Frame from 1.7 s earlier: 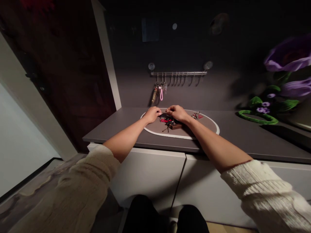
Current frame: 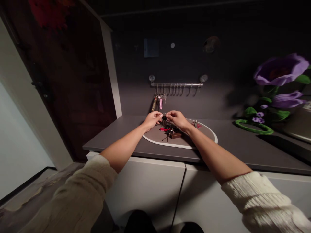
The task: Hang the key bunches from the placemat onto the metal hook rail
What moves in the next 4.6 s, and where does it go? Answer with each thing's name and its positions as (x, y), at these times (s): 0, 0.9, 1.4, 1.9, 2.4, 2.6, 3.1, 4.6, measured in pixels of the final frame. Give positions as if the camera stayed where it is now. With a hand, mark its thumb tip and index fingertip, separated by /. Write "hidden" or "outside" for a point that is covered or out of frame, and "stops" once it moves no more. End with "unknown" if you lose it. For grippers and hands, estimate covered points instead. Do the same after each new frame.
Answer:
small black-headed key bunch: (164, 119) (171, 101) (171, 95) (171, 96) stops
left hand: (164, 115)/(163, 116) (162, 119)/(164, 121) (163, 119)/(164, 122) (163, 120)/(164, 122) (163, 120)/(164, 122) (162, 120)/(164, 122) (161, 122)/(162, 121) (167, 120)/(168, 121)
right hand: (166, 115)/(166, 116) (173, 98)/(172, 98) (174, 91)/(173, 91) (173, 93)/(172, 92) (172, 95)/(171, 95) (172, 97)/(171, 96) (172, 105)/(171, 104) (173, 121)/(172, 120)

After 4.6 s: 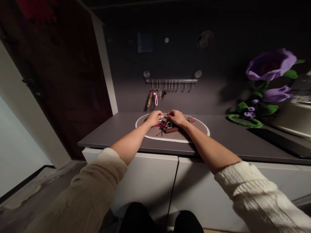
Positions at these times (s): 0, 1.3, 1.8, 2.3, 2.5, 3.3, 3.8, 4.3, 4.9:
silver key bunch: (165, 117) (166, 113) (170, 101) (168, 92) (168, 92) (168, 95) stops
left hand: (163, 116)/(163, 117) (166, 110)/(165, 111) (165, 111)/(165, 113) (165, 111)/(165, 115) (166, 111)/(165, 115) (165, 111)/(164, 115) (164, 113)/(163, 114) (164, 118)/(163, 118) (162, 121)/(161, 122)
right hand: (169, 117)/(167, 116) (166, 110)/(168, 111) (172, 95)/(172, 97) (172, 86)/(172, 86) (172, 87)/(172, 86) (170, 91)/(170, 91) (170, 98)/(170, 96) (168, 107)/(168, 106) (165, 116)/(165, 117)

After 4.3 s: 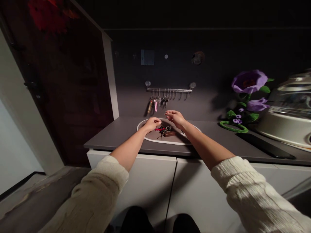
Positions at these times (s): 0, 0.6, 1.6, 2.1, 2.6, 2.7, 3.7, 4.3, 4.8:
key bunch with black fob: hidden (163, 125) (161, 123) (162, 122) (165, 121) (166, 121) (170, 101) stops
right hand: (167, 114)/(167, 112) (164, 121)/(164, 123) (161, 123)/(162, 122) (163, 121)/(163, 121) (165, 118)/(167, 119) (166, 117)/(168, 118) (173, 96)/(173, 96) (172, 98)/(172, 97) (172, 99)/(171, 99)

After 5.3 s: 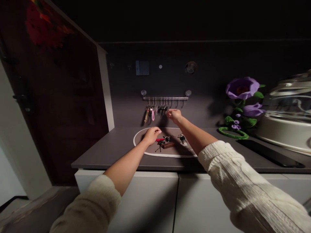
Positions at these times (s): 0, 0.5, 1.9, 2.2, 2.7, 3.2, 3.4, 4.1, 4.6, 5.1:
key bunch with red strap: (160, 140) (160, 140) (159, 137) (157, 133) (157, 129) (159, 128) (159, 128) (164, 127) (172, 120) (174, 111)
left hand: (161, 131)/(161, 133) (161, 132)/(162, 134) (157, 132)/(157, 133) (156, 127)/(156, 128) (155, 123)/(155, 123) (158, 125)/(158, 123) (157, 124)/(157, 121) (162, 128)/(162, 124) (160, 126)/(160, 125) (163, 129)/(161, 131)
right hand: (168, 112)/(169, 110) (168, 116)/(168, 115) (161, 130)/(161, 131) (160, 130)/(161, 132) (159, 132)/(159, 132) (158, 133)/(158, 131) (158, 132)/(159, 131) (166, 122)/(166, 122) (171, 116)/(171, 114) (169, 107)/(173, 108)

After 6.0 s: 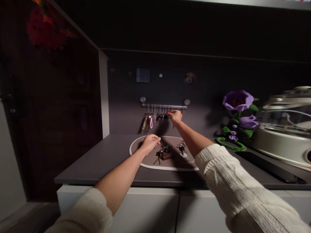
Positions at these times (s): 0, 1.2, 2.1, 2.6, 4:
left hand: (162, 138)/(160, 140) (164, 142)/(162, 142) (166, 148)/(164, 149) (164, 149)/(163, 149) (158, 133)/(157, 136)
right hand: (168, 113)/(169, 112) (169, 123)/(168, 120) (166, 134)/(166, 132) (165, 142)/(163, 141) (162, 141)/(161, 140)

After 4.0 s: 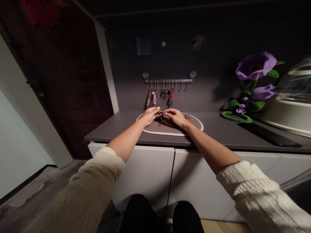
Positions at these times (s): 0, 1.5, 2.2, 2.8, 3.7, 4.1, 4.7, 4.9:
key bunch with brown leather fob: (165, 120) (171, 109) (175, 98) stops
left hand: (161, 107)/(160, 110) (160, 110)/(162, 113) (162, 112)/(164, 116) (162, 112)/(163, 116) (162, 113)/(163, 116) (164, 114)/(164, 116) (171, 116)/(172, 117) (172, 117)/(173, 118)
right hand: (165, 113)/(164, 113) (175, 99)/(177, 101) (179, 88)/(179, 88) (179, 89)/(181, 90) (179, 95)/(180, 94) (180, 101)/(181, 100) (180, 117)/(183, 117) (179, 118)/(183, 119)

